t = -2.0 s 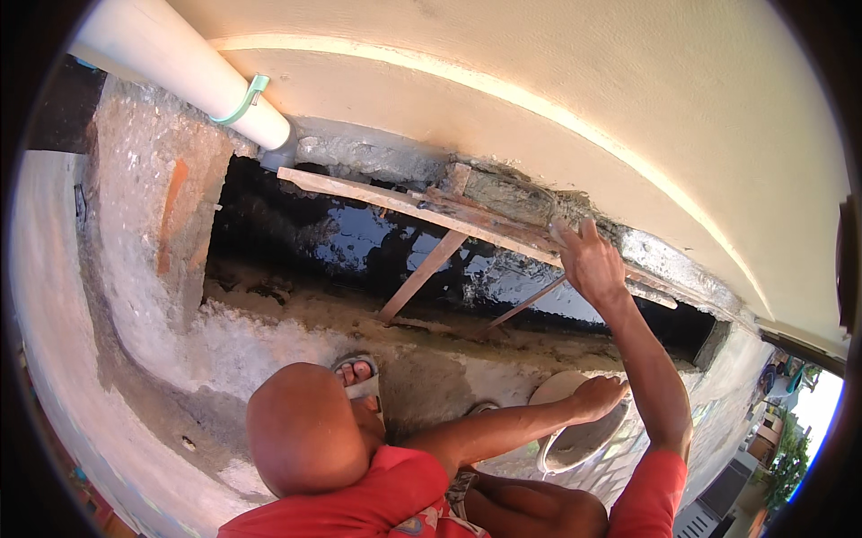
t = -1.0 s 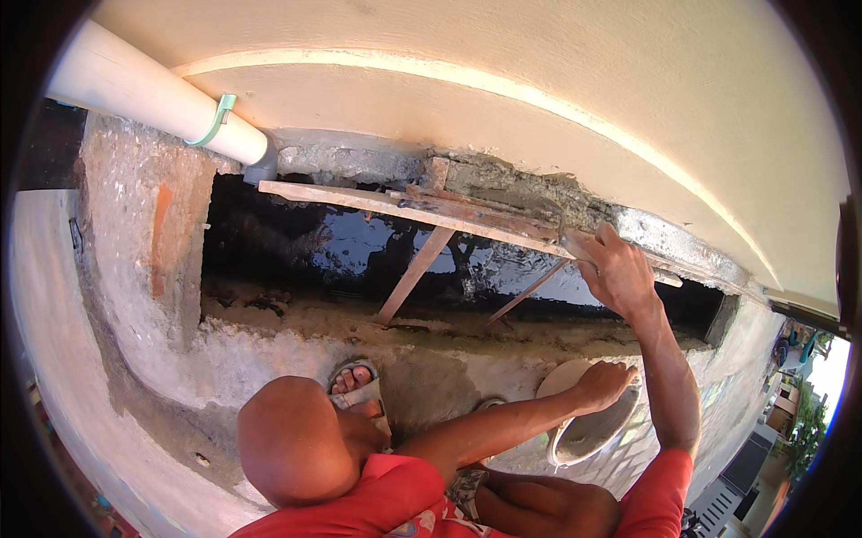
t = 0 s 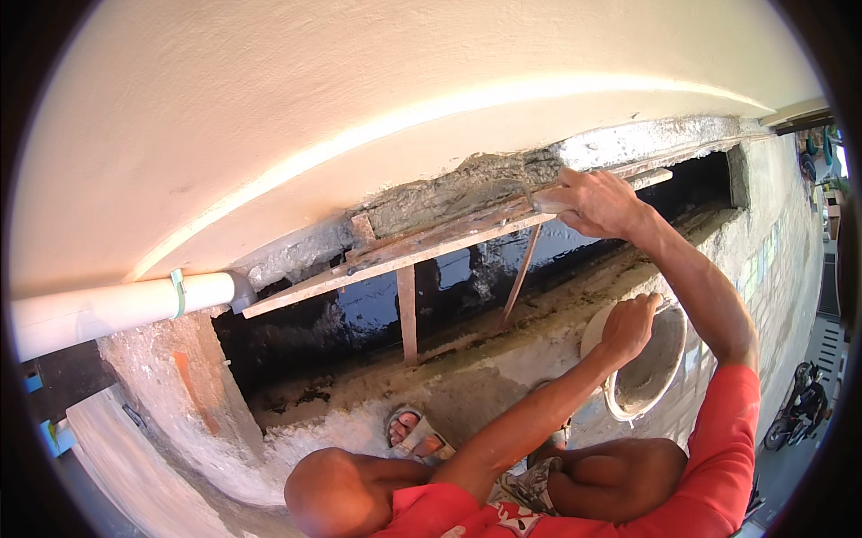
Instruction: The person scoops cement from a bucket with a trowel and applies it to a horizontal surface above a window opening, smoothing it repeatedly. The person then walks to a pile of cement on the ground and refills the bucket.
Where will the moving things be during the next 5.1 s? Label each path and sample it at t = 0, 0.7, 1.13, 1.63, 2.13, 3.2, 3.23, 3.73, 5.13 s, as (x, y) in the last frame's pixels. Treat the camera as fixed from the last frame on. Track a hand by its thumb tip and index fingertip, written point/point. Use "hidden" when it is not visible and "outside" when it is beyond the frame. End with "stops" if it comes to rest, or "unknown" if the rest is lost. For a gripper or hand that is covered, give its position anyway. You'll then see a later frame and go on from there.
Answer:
metal masonry trowel: (533, 195) (536, 164) (559, 165) (567, 171) (554, 156) (565, 147) (568, 160) (557, 163) (534, 151)
right hand: (567, 217)/(543, 196) (572, 193)/(554, 171) (597, 180)/(580, 160) (598, 177)/(582, 156) (601, 173)/(582, 153) (608, 172)/(588, 155) (609, 178)/(589, 161) (602, 174)/(585, 157) (584, 167)/(560, 147)

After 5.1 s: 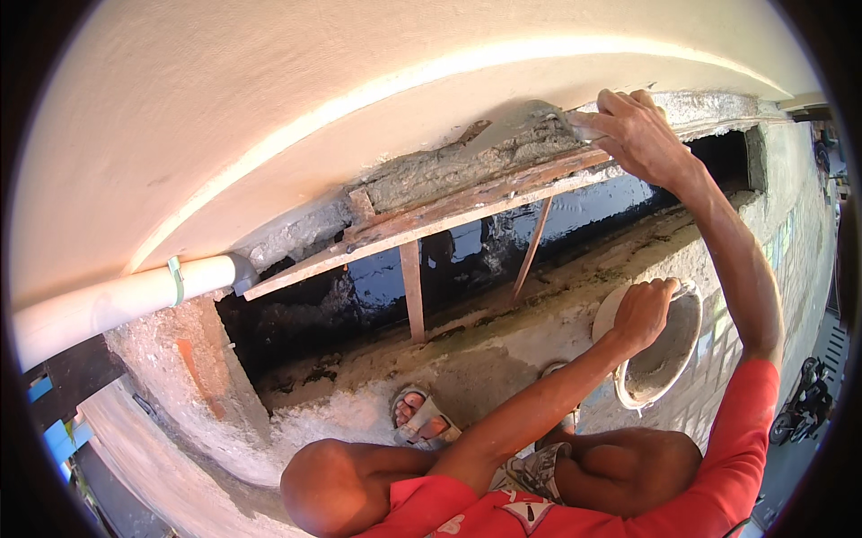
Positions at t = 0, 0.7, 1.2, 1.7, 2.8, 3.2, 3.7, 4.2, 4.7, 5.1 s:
metal masonry trowel: (550, 121) (573, 136) (565, 134) (544, 127) (481, 165) (496, 137) (572, 127) (607, 141) (610, 134) (614, 123)
left hand: (663, 298)/(672, 286) (667, 303)/(677, 291) (663, 300)/(673, 288) (667, 299)/(673, 292) (668, 306)/(669, 305) (665, 300)/(668, 295) (662, 299)/(670, 288) stops
right hand: (603, 139)/(577, 117) (618, 142)/(591, 133) (613, 147)/(591, 127) (591, 149)/(570, 130) (534, 185)/(495, 164) (551, 154)/(519, 142) (617, 144)/(593, 129) (647, 153)/(619, 147) (647, 153)/(637, 145) (658, 146)/(656, 141)

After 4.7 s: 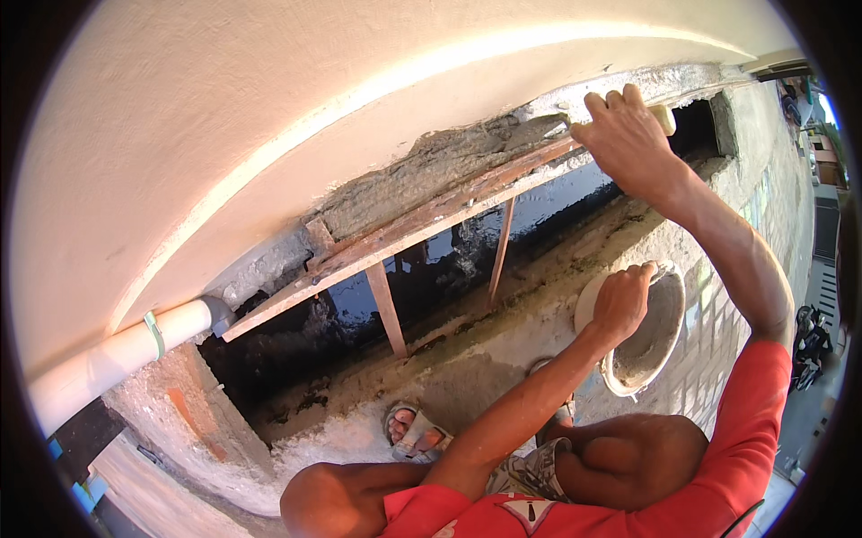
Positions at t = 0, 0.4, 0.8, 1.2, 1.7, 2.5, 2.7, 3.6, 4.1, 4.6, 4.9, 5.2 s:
metal masonry trowel: (560, 125) (563, 113) (560, 113) (548, 110) (547, 126) (551, 126) (542, 123) (523, 132) (519, 112) (524, 130) (521, 145) (525, 132)
right hand: (602, 139)/(590, 132) (612, 130)/(609, 126) (603, 128)/(592, 122) (607, 126)/(591, 119) (596, 133)/(584, 127) (596, 141)/(596, 144) (590, 127)/(590, 131) (557, 128)/(565, 136) (560, 125)/(563, 128) (566, 133)/(567, 139) (561, 148)/(540, 150) (574, 135)/(545, 132)

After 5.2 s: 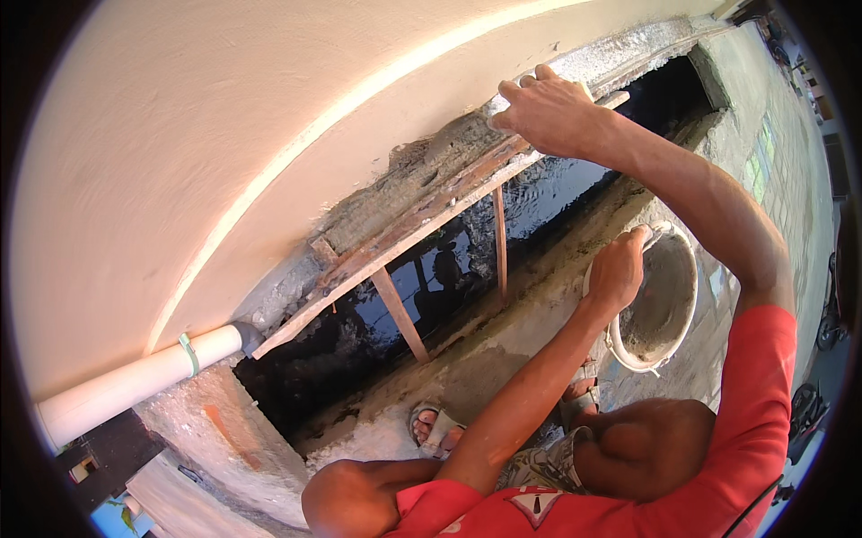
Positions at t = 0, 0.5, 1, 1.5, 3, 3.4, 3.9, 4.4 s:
white plastic cement bucket: (646, 296) (643, 297) (641, 295) (645, 294) (658, 300) (671, 311) (671, 321) (656, 321)
metal masonry trowel: (482, 126) (424, 174) (487, 136) (500, 125) (655, 301) (686, 284) (677, 317) hidden
left hand: (634, 247)/(638, 233) (636, 246)/(642, 231) (636, 245)/(641, 227) (632, 245)/(633, 230) (643, 261)/(654, 230) (667, 276)/(675, 247) (674, 305)/(687, 278) (694, 344)/(711, 315)
right hand: (528, 117)/(503, 122) (480, 164)/(453, 156) (537, 131)/(509, 126) (544, 117)/(532, 121) (675, 327)/(669, 306) (694, 318)/(695, 291) (690, 349)/(688, 326) (666, 362)/(665, 354)

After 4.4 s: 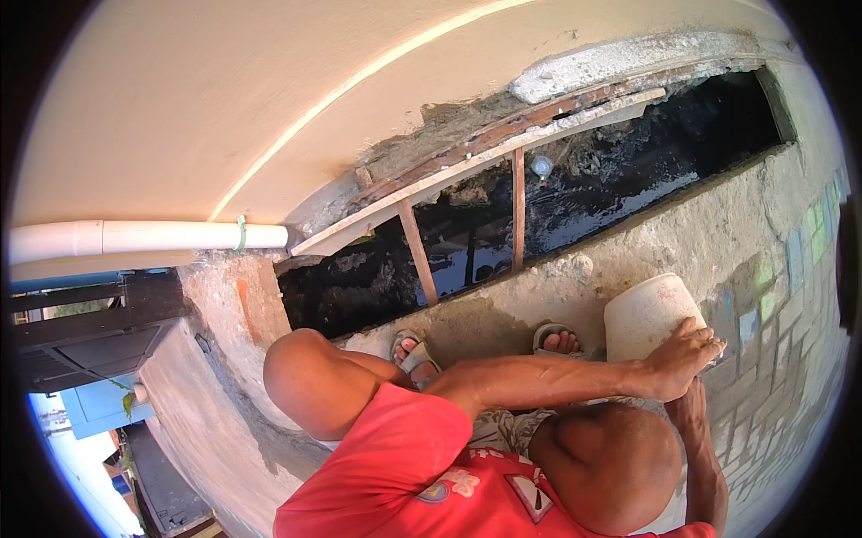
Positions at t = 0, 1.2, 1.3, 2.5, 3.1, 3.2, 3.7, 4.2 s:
white plastic cement bucket: (657, 327) (535, 248) (516, 251) (387, 297) (397, 300) (397, 298) (394, 291) (394, 290)
metal masonry trowel: hidden (587, 283) (576, 277) (476, 98) (498, 106) (497, 98) (514, 101) (522, 106)
left hand: (692, 367)/(721, 340) (498, 201)/(520, 142) (475, 210)/(496, 152) (343, 323)/(331, 280) (350, 326)/(339, 284) (349, 326)/(337, 284) (346, 323)/(334, 281) (346, 322)/(332, 280)
right hand: (667, 388)/(669, 379) (630, 317)/(615, 286) (629, 315)/(614, 282) (516, 94)/(515, 83) (538, 112)/(518, 100) (538, 110)/(519, 99) (559, 117)/(539, 98) (566, 125)/(545, 109)

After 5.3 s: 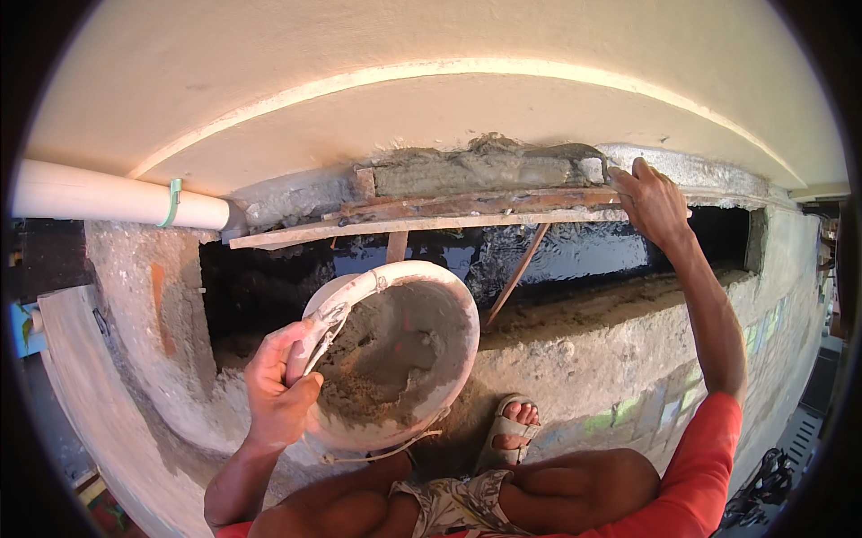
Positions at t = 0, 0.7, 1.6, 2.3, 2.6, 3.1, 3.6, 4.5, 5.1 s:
metal masonry trowel: (593, 159) (534, 178) (551, 161) (545, 171) (547, 169) (578, 152) (614, 153) (676, 165) (631, 179)
right hand: (626, 193)/(614, 171) (563, 208)/(552, 184) (579, 191)/(568, 170) (576, 203)/(565, 177) (580, 205)/(566, 180) (617, 199)/(606, 173) (658, 199)/(650, 169) (710, 210)/(709, 183) (667, 218)/(665, 192)

